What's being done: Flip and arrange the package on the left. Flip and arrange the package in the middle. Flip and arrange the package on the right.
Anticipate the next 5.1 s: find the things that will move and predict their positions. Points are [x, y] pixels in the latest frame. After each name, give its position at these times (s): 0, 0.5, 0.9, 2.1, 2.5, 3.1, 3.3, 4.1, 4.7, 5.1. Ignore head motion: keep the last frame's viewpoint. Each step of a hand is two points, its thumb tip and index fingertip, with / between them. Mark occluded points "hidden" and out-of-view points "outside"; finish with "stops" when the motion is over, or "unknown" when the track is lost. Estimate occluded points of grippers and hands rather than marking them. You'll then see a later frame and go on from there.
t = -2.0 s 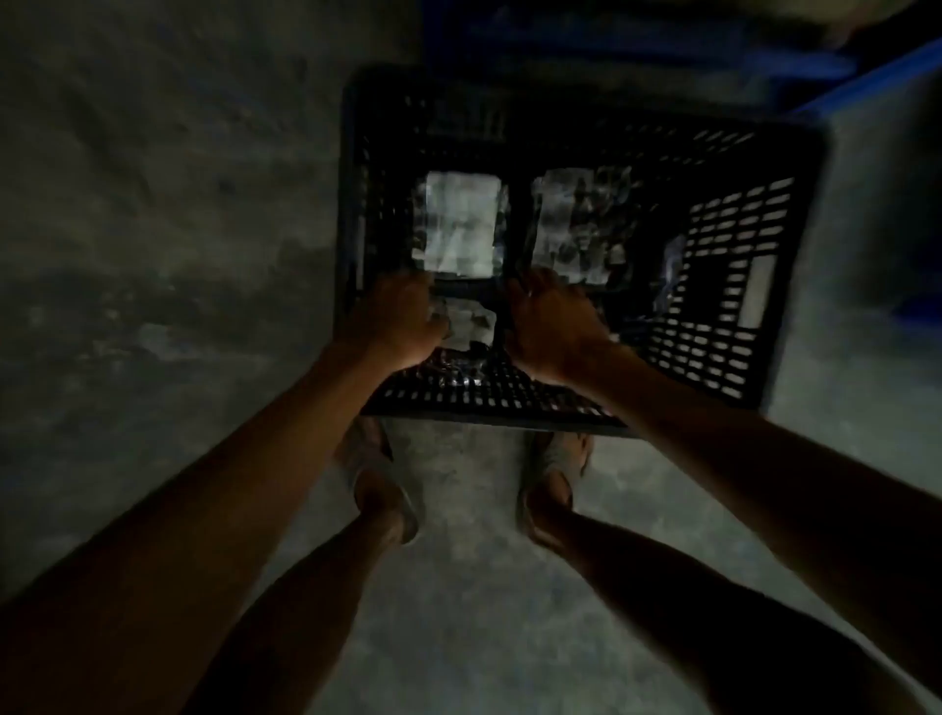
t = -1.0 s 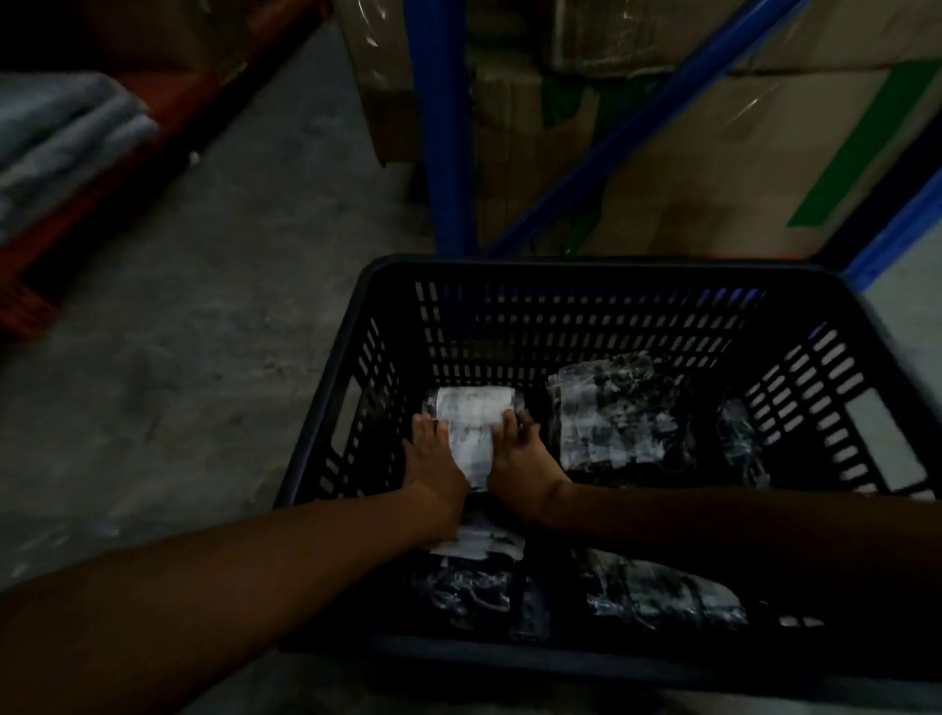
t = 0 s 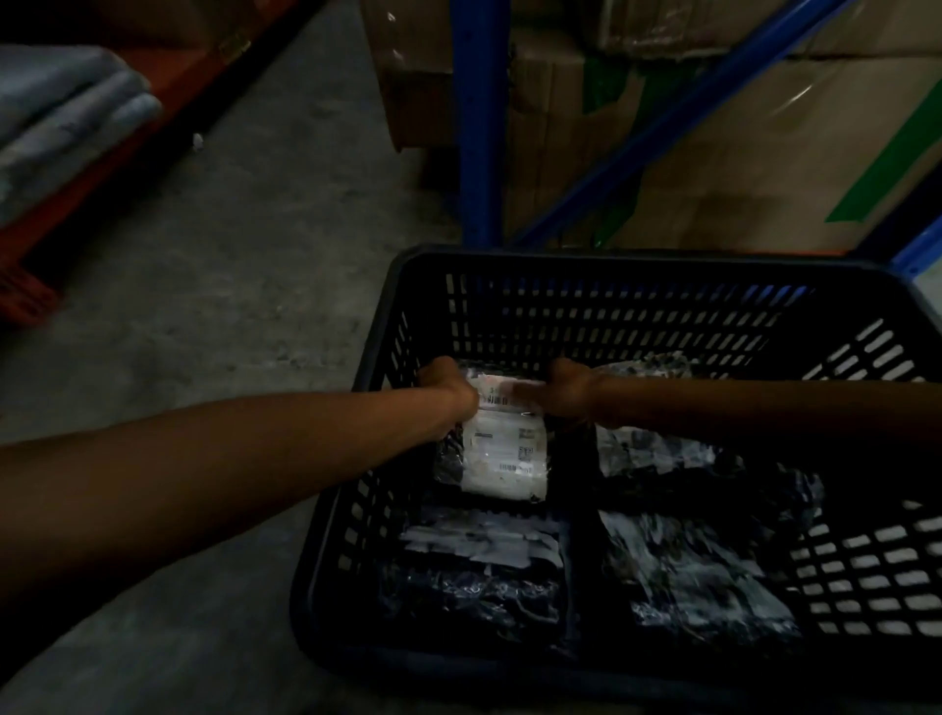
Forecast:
black plastic-wrapped package with white label: [474, 578] [474, 578] [474, 578] [497, 420] [502, 416] [506, 417] [506, 417] [506, 417] [506, 417] hidden
black plastic-wrapped package with white label: [655, 435] [655, 435] [655, 435] [655, 435] [655, 435] [661, 411] [647, 411] [537, 383] [508, 395] [500, 398]
black plastic-wrapped package with white label: hidden hidden hidden hidden hidden hidden hidden [670, 459] [670, 459] [684, 440]
left hand: [457, 389]/[447, 383] [487, 405]/[464, 366] [387, 558]/[442, 488] [474, 393]/[472, 387] [483, 412]/[478, 393] [657, 528]/[637, 408] [631, 485]/[639, 400] [520, 346]/[509, 350] [493, 372]/[458, 316] [665, 505]/[652, 416]
right hand: [498, 385]/[520, 386] [523, 419]/[525, 396] [579, 590]/[515, 478] [530, 392]/[522, 388] [519, 398]/[515, 393] [716, 485]/[680, 395] [717, 457]/[692, 415] [550, 350]/[544, 363] [542, 341]/[543, 358] [753, 466]/[715, 417]

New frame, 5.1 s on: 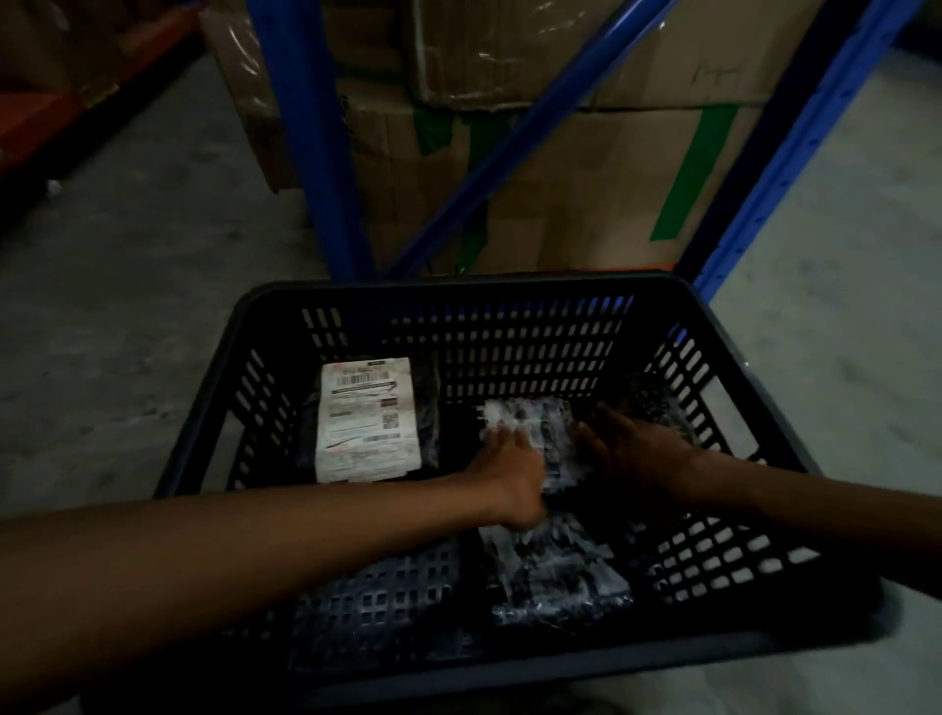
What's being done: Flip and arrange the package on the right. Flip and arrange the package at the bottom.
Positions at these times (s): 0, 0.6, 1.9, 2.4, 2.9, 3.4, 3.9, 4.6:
black plastic-wrapped package with white label: [536, 442] [535, 442] [529, 446] [525, 442] [551, 480] stops
black plastic-wrapped package with white label: [655, 410] [655, 410] [655, 410] [655, 410] [655, 410] [629, 455] [599, 370] [547, 410]
left hand: [527, 505]/[515, 424] [473, 509]/[503, 428] [497, 421]/[458, 412] [496, 437]/[446, 413] [592, 526]/[542, 494] [629, 478]/[579, 470] [475, 279]/[500, 315] [484, 408]/[468, 410]
right hand: [600, 457]/[570, 418] [565, 483]/[553, 417] [520, 446]/[550, 408] [539, 439]/[547, 415] [603, 429]/[518, 412] [591, 426]/[558, 414] [621, 326]/[590, 308] [548, 383]/[557, 409]

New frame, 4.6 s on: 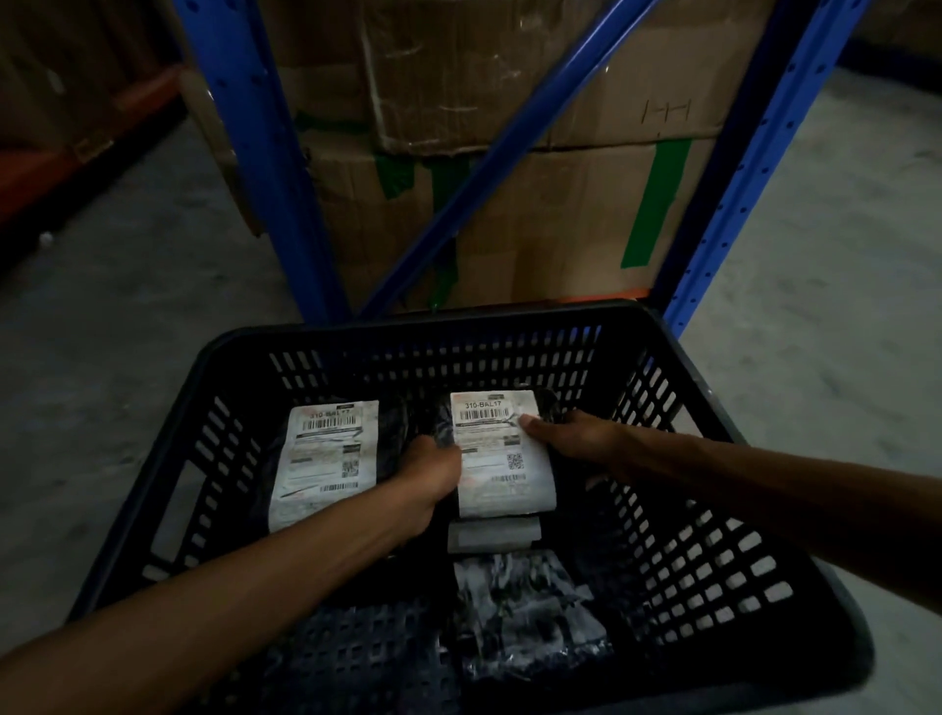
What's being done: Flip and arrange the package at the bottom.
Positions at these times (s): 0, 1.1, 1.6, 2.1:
black plastic-wrapped package with white label: [497, 453] [488, 515] [488, 515] hidden
black plastic-wrapped package with white label: [527, 615] [523, 612] [552, 552] [526, 439]
left hand: [455, 446]/[442, 447] [495, 678]/[489, 609] [468, 493]/[472, 545] [487, 439]/[470, 436]
right hand: [519, 417]/[532, 442] [583, 659]/[557, 571] [566, 436]/[562, 494] [519, 414]/[544, 423]

